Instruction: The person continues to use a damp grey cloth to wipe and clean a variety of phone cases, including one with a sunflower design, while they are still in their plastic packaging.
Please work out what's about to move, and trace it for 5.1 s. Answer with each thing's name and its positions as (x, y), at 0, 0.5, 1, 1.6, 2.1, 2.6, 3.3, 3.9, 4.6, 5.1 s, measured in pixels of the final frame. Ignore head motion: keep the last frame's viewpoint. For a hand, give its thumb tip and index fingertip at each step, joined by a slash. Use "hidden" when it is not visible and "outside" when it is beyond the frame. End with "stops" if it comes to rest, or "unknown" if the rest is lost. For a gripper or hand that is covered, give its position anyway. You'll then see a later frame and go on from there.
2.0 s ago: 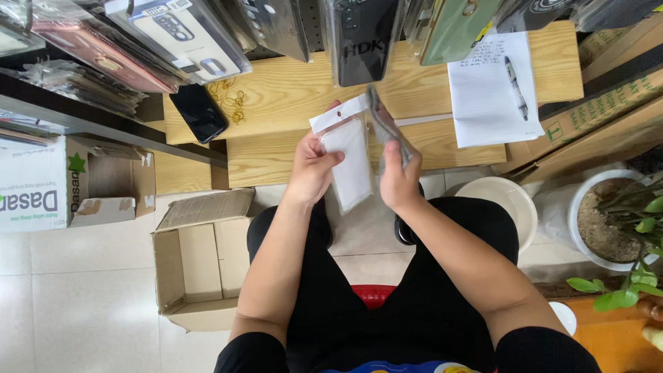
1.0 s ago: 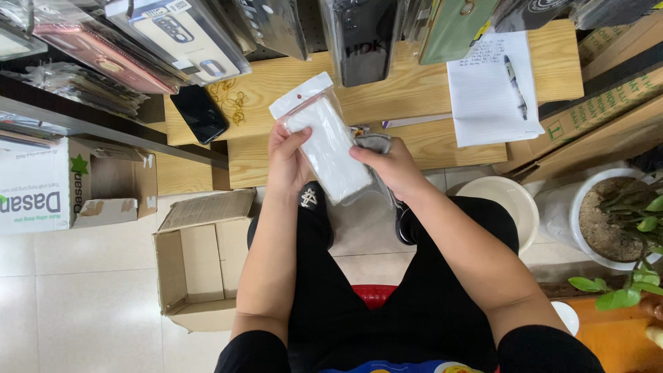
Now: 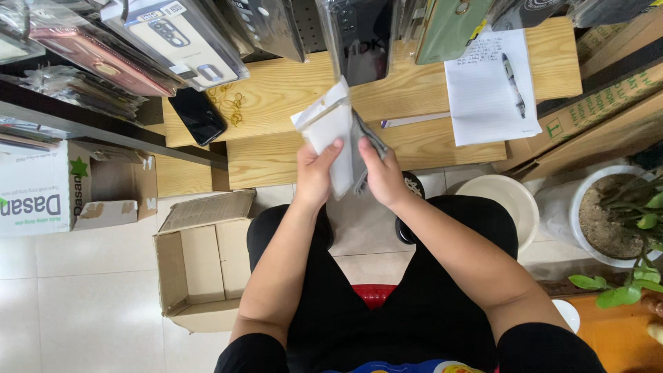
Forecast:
clear phone case in plastic packaging: (329, 137) (283, 120) (351, 136) (285, 122) (352, 140) (295, 125) (307, 111) (312, 116) (325, 122) (268, 108)
grey cloth: (365, 147) (360, 175) (374, 125) (355, 169) (375, 124) (350, 152) (383, 125) (388, 126) (391, 126) (350, 160)
left hand: (342, 142)/(343, 137) (281, 118)/(275, 117) (359, 147)/(354, 133) (285, 119)/(277, 122) (362, 147)/(360, 136) (300, 124)/(292, 126) (317, 130)/(306, 118) (329, 130)/(324, 119) (340, 138)/(335, 124) (288, 124)/(283, 118)
right hand: (339, 129)/(351, 140) (346, 153)/(346, 169) (376, 131)/(361, 131) (347, 157)/(347, 176) (372, 128)/(357, 133) (346, 157)/(346, 181) (405, 108)/(392, 108) (389, 119)/(389, 124) (382, 102)/(388, 107) (355, 160)/(348, 171)

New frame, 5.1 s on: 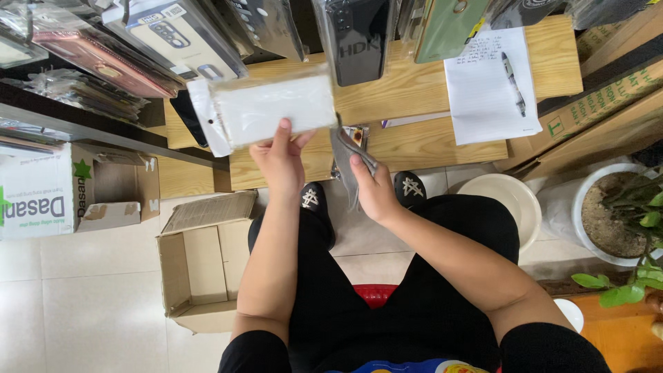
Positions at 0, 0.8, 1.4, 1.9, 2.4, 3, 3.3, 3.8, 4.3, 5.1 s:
clear phone case in plastic packaging: (267, 110) (295, 128) (336, 135) (364, 174) (331, 141) (361, 168) (350, 161) (353, 158) (348, 153) (348, 167)
grey cloth: (349, 161) (349, 161) (334, 165) (371, 130) (338, 169) (357, 146) (344, 159) (350, 146) (374, 141) (376, 132)
left hand: (287, 126)/(282, 120) (270, 121)/(297, 98) (315, 132)/(343, 133) (369, 153)/(384, 134) (308, 130)/(346, 129) (359, 165)/(371, 143) (363, 170)/(370, 150) (349, 166)/(364, 150) (351, 161)/(359, 139) (361, 166)/(357, 135)
right hand: (354, 161)/(347, 172) (365, 174)/(347, 147) (320, 212)/(310, 169) (375, 146)/(373, 102) (340, 215)/(325, 172) (373, 183)/(356, 135) (350, 201)/(326, 168) (352, 176)/(336, 145) (384, 128)/(372, 116) (377, 134)/(370, 115)

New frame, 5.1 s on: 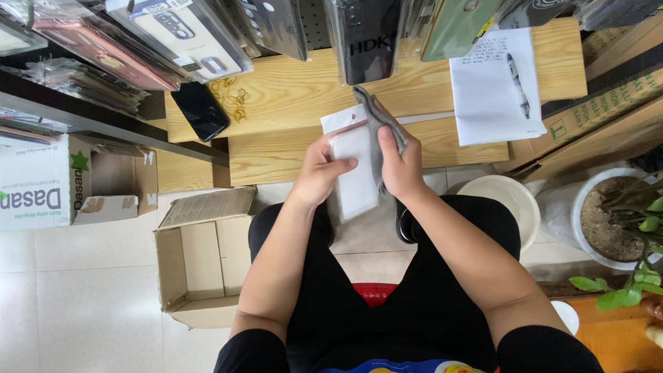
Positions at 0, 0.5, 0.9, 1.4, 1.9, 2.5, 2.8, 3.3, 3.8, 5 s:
clear phone case in plastic packaging: (352, 164) (345, 147) (304, 131) (305, 111) (318, 114) (320, 118) (312, 116) (326, 122) (341, 144) (318, 129)
grey cloth: (381, 128) (374, 127) (353, 154) (365, 161) (359, 163) (360, 165) (356, 167) (363, 143) (352, 147) (355, 149)
left hand: (365, 163)/(362, 131) (352, 139)/(353, 124) (292, 116)/(287, 110) (298, 119)/(286, 105) (322, 128)/(306, 105) (324, 126)/(308, 106) (315, 124)/(298, 104) (324, 128)/(309, 113) (317, 134)/(355, 124) (295, 120)/(326, 106)
right hand: (382, 131)/(375, 111) (365, 134)/(361, 129) (344, 162)/(354, 186) (369, 128)/(369, 135) (361, 129)/(367, 138) (363, 124)/(373, 132) (364, 133)/(370, 141) (363, 163)/(364, 141) (332, 199)/(321, 158) (364, 178)/(351, 143)

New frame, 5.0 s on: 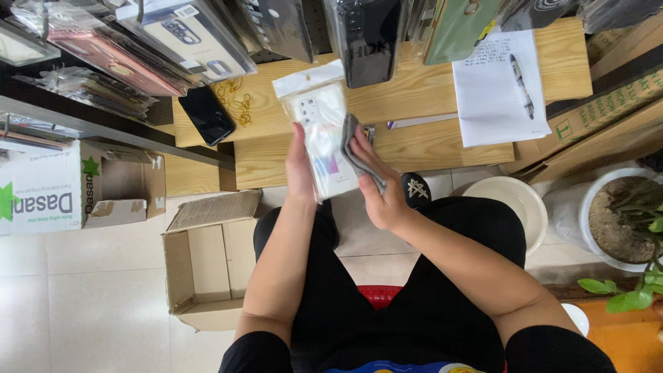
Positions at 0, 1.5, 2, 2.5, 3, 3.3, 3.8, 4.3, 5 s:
clear phone case in plastic packaging: (322, 133) (369, 170) (361, 159) (360, 151) (360, 157) (364, 171) (332, 134) (320, 117) (319, 111)
grey cloth: (358, 152) (378, 137) (375, 139) (369, 146) (397, 133) (362, 139) (346, 150) (341, 150) (388, 134)
left hand: (299, 124)/(330, 111) (372, 167)/(377, 141) (365, 162)/(373, 157) (372, 170)/(369, 179) (363, 164)/(370, 148) (363, 173)/(371, 147) (300, 132)/(321, 112) (305, 123)/(304, 96) (338, 135)/(335, 114)
right hand: (367, 181)/(354, 146) (387, 164)/(370, 126) (374, 159)/(356, 132) (358, 173)/(342, 149) (413, 124)/(399, 132) (353, 177)/(337, 138) (332, 193)/(318, 163) (332, 195)/(318, 169) (410, 131)/(391, 125)

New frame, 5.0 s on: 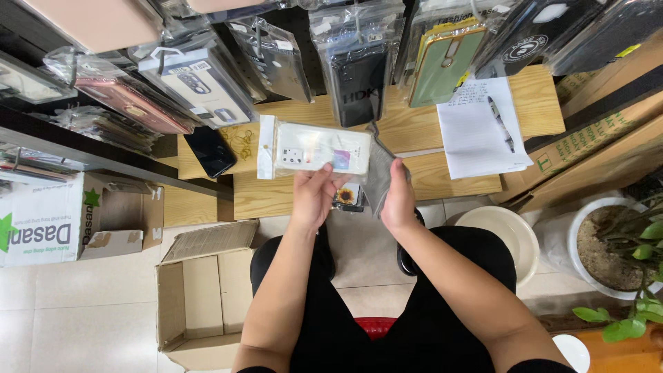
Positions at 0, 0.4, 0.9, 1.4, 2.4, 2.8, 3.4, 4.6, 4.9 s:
clear phone case in plastic packaging: (316, 148) (302, 152) (297, 154) (312, 159) (334, 181) (345, 192) (346, 189) (341, 189) (352, 202)
grey cloth: (380, 169) (360, 184) (355, 191) (372, 174) (353, 182) (354, 183) (390, 163) (380, 171) (376, 166)
left hand: (333, 170)/(330, 150) (319, 166)/(317, 148) (315, 164)/(310, 151) (305, 163)/(312, 151) (370, 198)/(372, 178) (365, 199)/(372, 186) (349, 193)/(358, 177) (338, 172)/(341, 160) (359, 185)/(364, 178)
right hand: (400, 167)/(383, 160) (368, 177)/(373, 185) (369, 188)/(361, 184) (388, 171)/(375, 170) (342, 225)/(324, 192) (337, 218)/(324, 189) (405, 161)/(391, 164) (389, 159)/(382, 161) (370, 151)/(365, 155)

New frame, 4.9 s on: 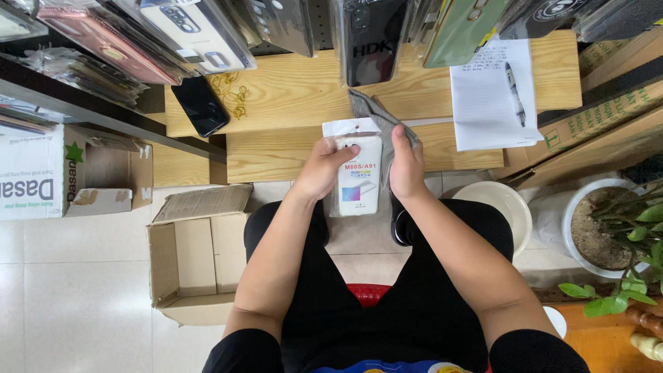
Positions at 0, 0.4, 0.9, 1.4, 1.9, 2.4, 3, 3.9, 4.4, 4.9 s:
clear phone case in plastic packaging: (354, 168) (319, 133) (340, 135) (326, 125) (279, 102) (300, 107) (288, 108) (303, 124) (368, 183) (337, 137)
grey cloth: (383, 130) (372, 161) (382, 128) (335, 151) (349, 165) (356, 160) (352, 165) (323, 177) (379, 135) (405, 123)
left hand: (363, 150)/(369, 142) (297, 107)/(301, 101) (327, 136)/(333, 103) (298, 126)/(317, 105) (259, 112)/(261, 91) (322, 121)/(321, 106) (312, 114)/(309, 95) (268, 125)/(301, 94) (365, 156)/(398, 152) (337, 153)/(331, 115)
right hand: (379, 112)/(372, 117) (351, 146)/(354, 147) (385, 147)/(379, 120) (319, 196)/(306, 165) (374, 141)/(354, 143) (363, 150)/(364, 148) (362, 148)/(355, 146) (309, 231)/(292, 200) (369, 162)/(369, 116) (416, 122)/(399, 109)

